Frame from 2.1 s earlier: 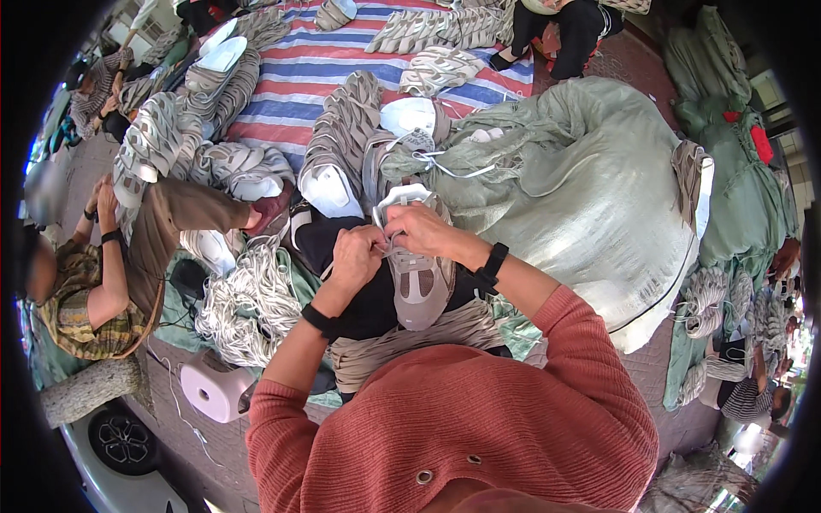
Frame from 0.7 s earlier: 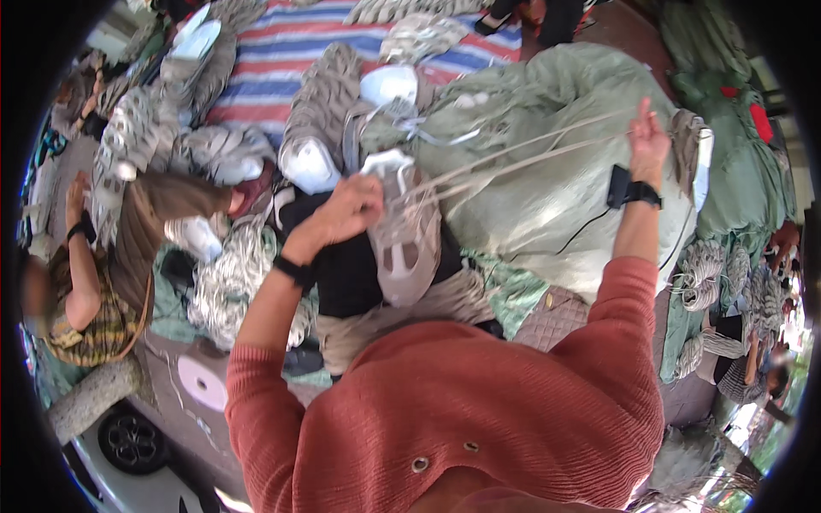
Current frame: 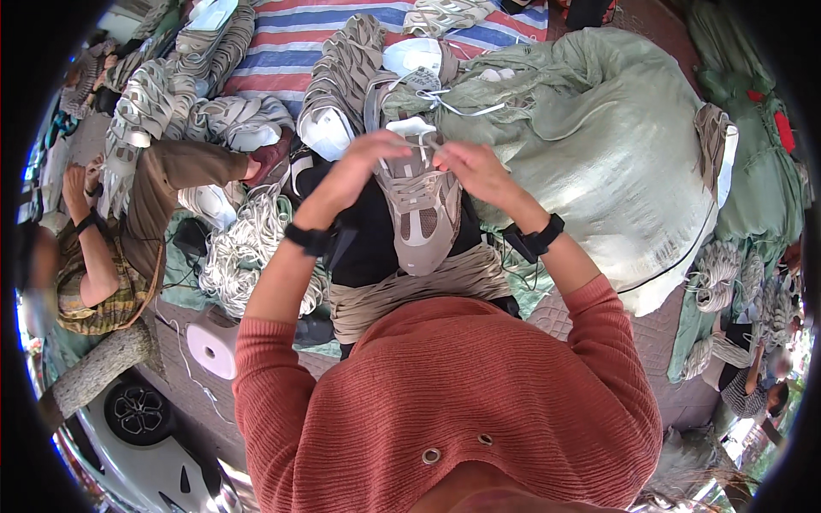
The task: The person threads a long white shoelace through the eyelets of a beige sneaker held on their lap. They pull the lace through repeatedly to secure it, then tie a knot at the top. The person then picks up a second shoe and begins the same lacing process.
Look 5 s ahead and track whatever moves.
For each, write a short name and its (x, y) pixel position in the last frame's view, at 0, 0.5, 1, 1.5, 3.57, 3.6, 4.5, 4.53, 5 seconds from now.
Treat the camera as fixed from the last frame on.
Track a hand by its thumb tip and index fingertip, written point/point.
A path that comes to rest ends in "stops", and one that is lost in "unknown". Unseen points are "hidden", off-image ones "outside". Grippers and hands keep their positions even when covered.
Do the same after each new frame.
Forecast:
long off-white shoelace: (416, 185) (399, 190) (422, 193) (426, 192) (392, 190) (391, 190) (402, 184) (402, 182) (420, 183)
left hand: (390, 156)/(397, 153) (299, 211)/(287, 224) (415, 176)/(414, 169) (417, 181)/(422, 171) (92, 139)/(83, 147) (97, 141)/(89, 147) (338, 156)/(351, 159) (323, 155)/(336, 157) (162, 287)/(163, 296)
right hand: (449, 152)/(444, 159) (443, 170)/(443, 184) (441, 179)/(442, 194) (440, 183)/(446, 196) (438, 166)/(436, 155) (436, 165)/(434, 153) (415, 176)/(413, 166) (415, 175)/(414, 166) (604, 115)/(594, 96)

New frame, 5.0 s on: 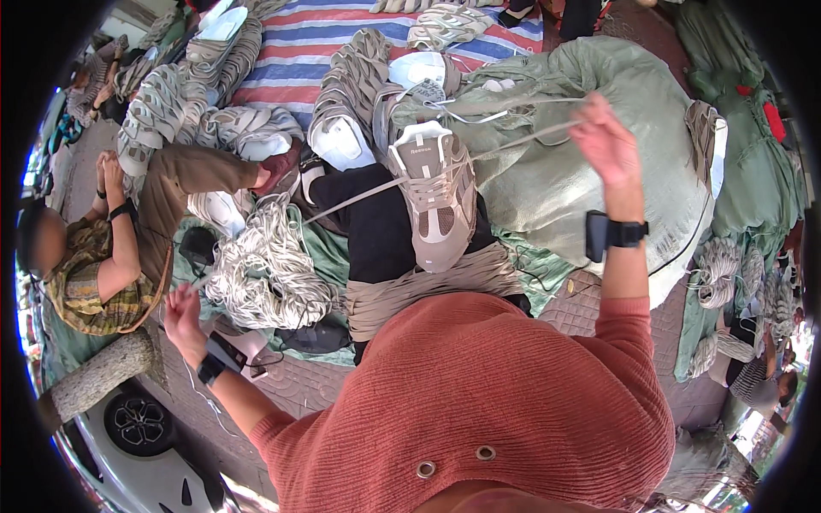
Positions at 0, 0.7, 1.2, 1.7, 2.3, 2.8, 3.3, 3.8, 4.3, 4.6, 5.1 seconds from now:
left hand: (164, 304)/(166, 314) (371, 180)/(372, 164) (400, 178)/(403, 174) (405, 180)/(407, 176) (396, 157)/(393, 155) (393, 171)/(396, 166) (395, 180)/(393, 174) (400, 171)/(400, 165) (386, 171)/(392, 166) (393, 184)/(389, 183) (402, 185)/(393, 184)
right hand: (592, 109)/(582, 93) (555, 134)/(552, 121) (432, 163)/(421, 157) (438, 165)/(436, 161) (463, 139)/(461, 143) (627, 157)/(623, 145) (427, 170)/(429, 165) (424, 164)/(422, 159) (425, 150)/(426, 148) (426, 171)/(433, 167) (446, 182)/(444, 179)

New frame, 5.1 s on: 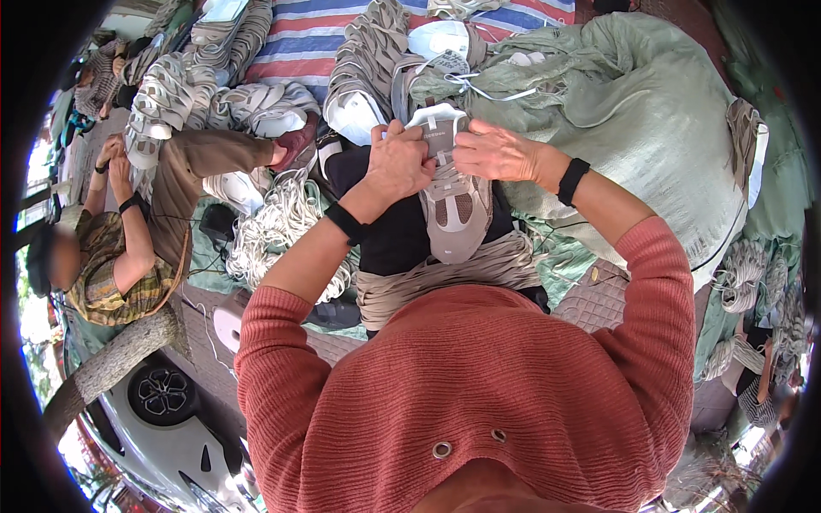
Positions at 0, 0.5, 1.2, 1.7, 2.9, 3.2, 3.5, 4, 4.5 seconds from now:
long off-white shoelace: (448, 176) (450, 170) (450, 185) (449, 181) (430, 164) (437, 171) (442, 174) (451, 168) (444, 168)
left hand: (427, 165)/(418, 163) (442, 158)/(439, 149) (478, 272)/(480, 263) (478, 276)/(478, 270) (322, 187)/(323, 172) (234, 302)/(230, 304) (240, 299)/(243, 291) (319, 195)/(314, 182) (402, 166)/(403, 162)
right hand: (472, 166)/(471, 164) (478, 144)/(474, 141) (450, 143)/(455, 142) (463, 150)/(471, 149) (452, 176)/(445, 164) (462, 253)/(461, 252) (608, 281)/(604, 289) (697, 205)/(692, 195) (450, 127)/(442, 124)

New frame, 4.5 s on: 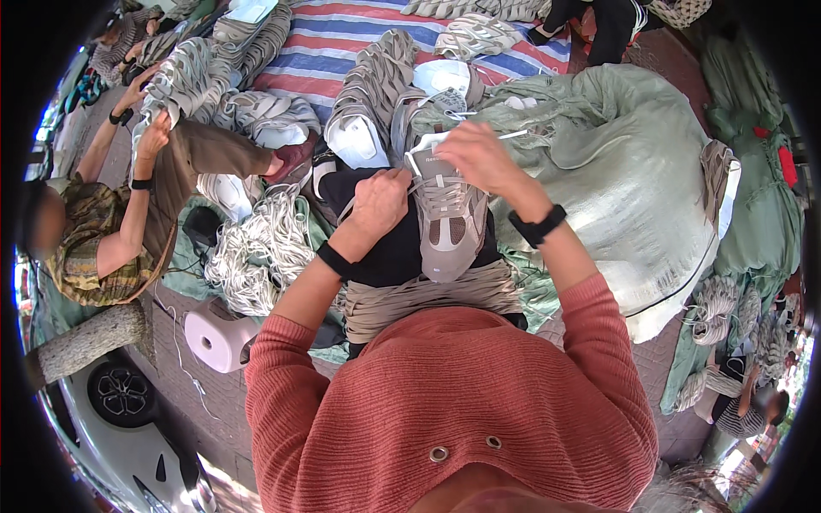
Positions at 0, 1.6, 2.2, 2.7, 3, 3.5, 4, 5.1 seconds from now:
left hand: (403, 186)/(404, 183) (403, 181)/(405, 173) (425, 184)/(424, 174) (418, 183)/(419, 176) (417, 191)/(420, 178) (412, 184)/(418, 175) (432, 176)/(435, 167) (439, 173)/(438, 167)
right hand: (453, 155)/(446, 151) (562, 106)/(551, 99) (552, 122)/(544, 118) (446, 160)/(451, 163) (447, 163)/(456, 165) (446, 170)/(449, 169) (481, 148)/(477, 158) (463, 196)/(464, 202)

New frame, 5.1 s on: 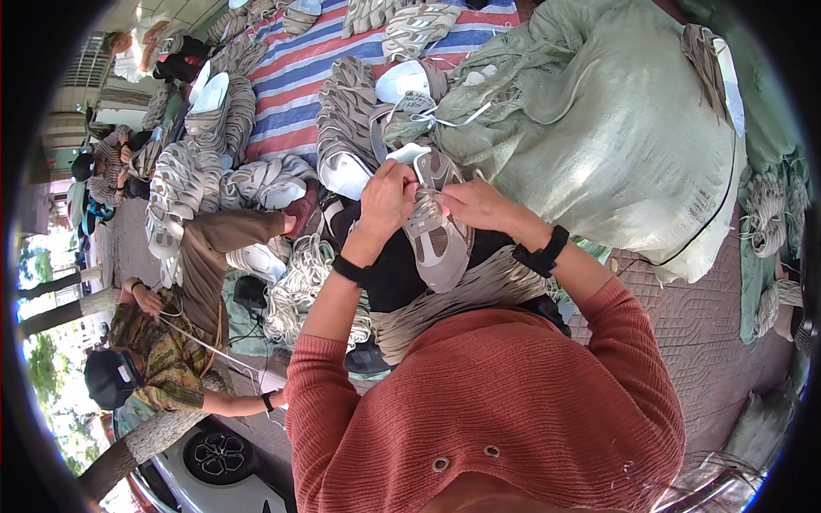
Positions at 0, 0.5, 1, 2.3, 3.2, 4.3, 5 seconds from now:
long off-white shoelace: (428, 209) (428, 206) (429, 207) (409, 204) (428, 203) (380, 201) (424, 195)
left hand: (413, 186)/(409, 181) (420, 195)/(415, 187) (423, 195)/(423, 185) (207, 203)/(214, 206) (417, 194)/(413, 184) (216, 224)/(234, 226) (297, 248)/(281, 239)
right hand: (442, 199)/(450, 203) (444, 191)/(448, 197) (437, 194)/(448, 199) (428, 196)/(428, 191) (441, 176)/(440, 166) (401, 212)/(397, 205) (626, 117)/(617, 112)

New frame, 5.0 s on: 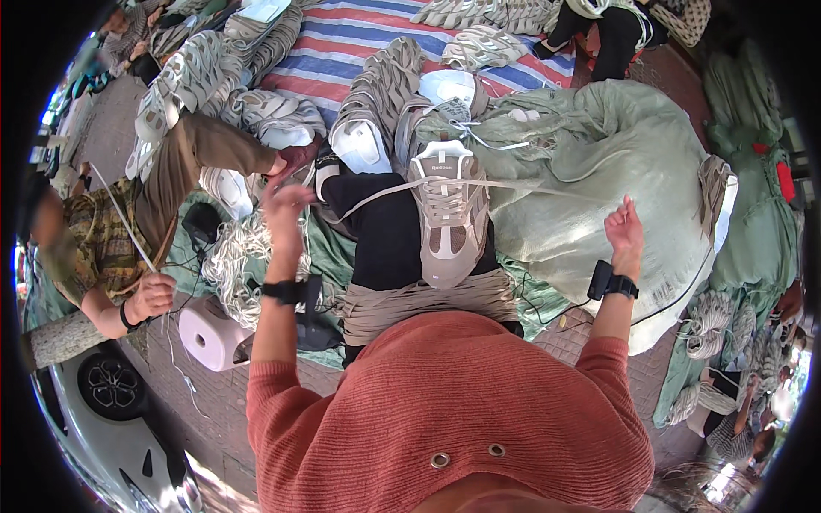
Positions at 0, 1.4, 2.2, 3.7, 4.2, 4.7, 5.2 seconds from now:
long off-white shoelace: (445, 194) (441, 205) (451, 197) (447, 204) (444, 199) (422, 195) (409, 163)
left hand: (292, 192)/(278, 176) (420, 190)/(411, 180) (425, 184)/(427, 173) (445, 186)/(451, 176) (438, 167)/(441, 166) (212, 109)/(210, 108) (234, 83)/(242, 88)
right hand: (631, 201)/(625, 194) (430, 183)/(426, 179) (613, 135)/(605, 133) (469, 179)/(466, 189) (462, 181)/(454, 165) (463, 167)/(454, 166) (406, 186)/(413, 184)

